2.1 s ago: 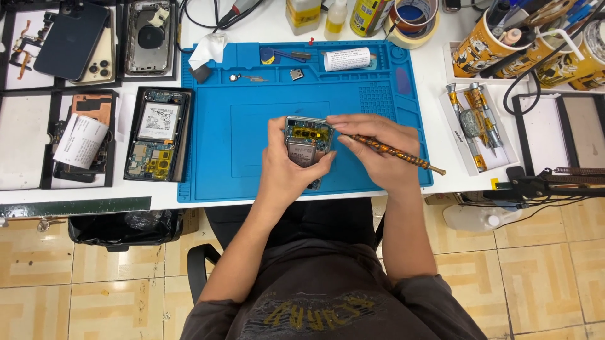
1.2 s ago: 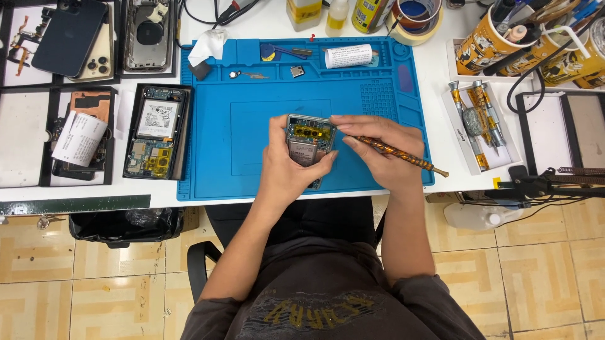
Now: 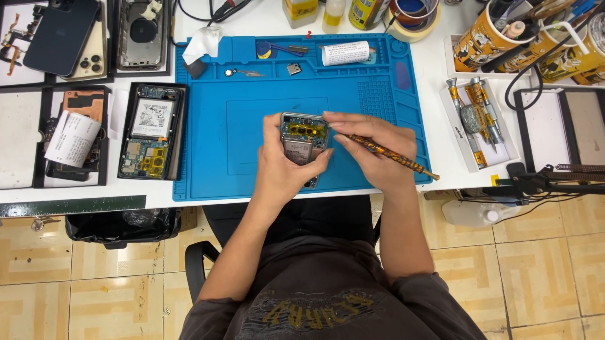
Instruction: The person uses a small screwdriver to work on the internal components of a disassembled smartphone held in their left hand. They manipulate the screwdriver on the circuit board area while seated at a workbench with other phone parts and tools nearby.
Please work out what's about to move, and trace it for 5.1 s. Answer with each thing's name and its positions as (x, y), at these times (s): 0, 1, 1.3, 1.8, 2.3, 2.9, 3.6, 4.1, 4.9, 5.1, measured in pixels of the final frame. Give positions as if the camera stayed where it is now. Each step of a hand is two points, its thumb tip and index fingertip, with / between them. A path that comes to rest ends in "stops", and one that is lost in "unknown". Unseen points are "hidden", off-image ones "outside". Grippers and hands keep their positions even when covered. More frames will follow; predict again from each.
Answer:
opened smartphone with silver frame: (302, 149) (304, 150) (303, 150) (303, 151) (323, 150) (310, 148) (298, 145) stops
small orange-patterned screwdriver: (384, 152) (388, 150) (388, 151) (387, 151) (404, 175) (401, 158) (385, 142) (383, 142) (388, 142) (388, 142)
left hand: (330, 155)/(297, 117) (329, 155)/(301, 116) (329, 156)/(299, 117) (330, 157)/(301, 115) (342, 165)/(340, 107) (334, 154)/(309, 106) (326, 151)/(294, 111) stops
right hand: (330, 134)/(333, 127) (336, 133)/(337, 126) (333, 135)/(335, 128) (329, 127)/(332, 123) (364, 140)/(368, 138) (344, 136)/(350, 127) (330, 129)/(329, 121) (328, 128)/(328, 122) (332, 130)/(332, 122) (335, 132)/(332, 124)

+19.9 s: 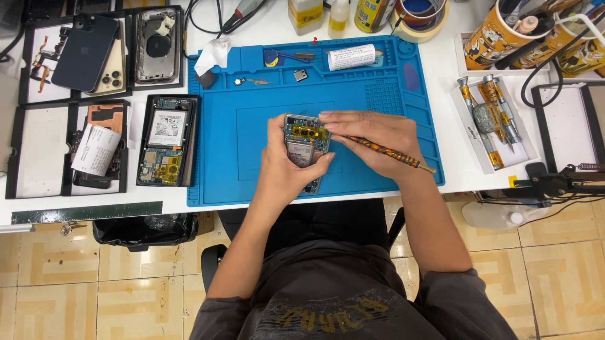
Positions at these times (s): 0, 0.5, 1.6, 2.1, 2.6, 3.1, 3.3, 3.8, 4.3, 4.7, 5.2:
opened smartphone with silver frame: (303, 152) (304, 153) (306, 153) (307, 152) (305, 153) (306, 153) (306, 153) (306, 152) (303, 154) (317, 161) (316, 170)
left hand: (331, 159)/(301, 117) (331, 158)/(300, 117) (333, 159)/(303, 118) (333, 159)/(301, 117) (332, 158)/(301, 117) (333, 159)/(304, 117) (332, 158)/(303, 117) (332, 158)/(302, 118) (332, 158)/(297, 116) (339, 157)/(302, 95) (331, 145)/(332, 130)
right hand: (330, 137)/(326, 129) (330, 137)/(327, 130) (332, 137)/(329, 130) (333, 136)/(330, 129) (335, 136)/(332, 130) (335, 135)/(332, 128) (334, 135)/(330, 128) (336, 136)/(333, 128) (347, 116)/(334, 108) (340, 126)/(330, 115) (339, 134)/(329, 124)

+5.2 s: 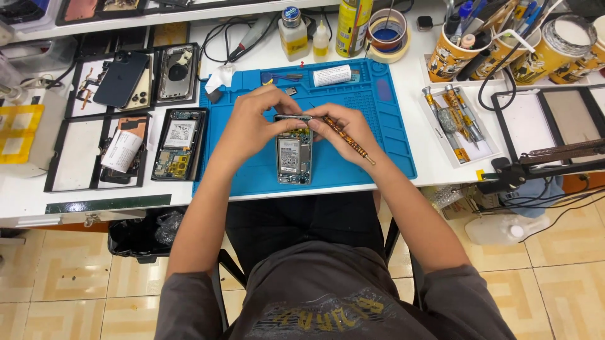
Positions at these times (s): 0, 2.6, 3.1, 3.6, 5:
opened smartphone with silver frame: (294, 150) hidden hidden (290, 127) (276, 128)
left hand: (302, 126)/(300, 112) (109, 250)/(114, 249) (125, 251)/(98, 267) (189, 222)/(178, 197) (294, 140)/(269, 101)

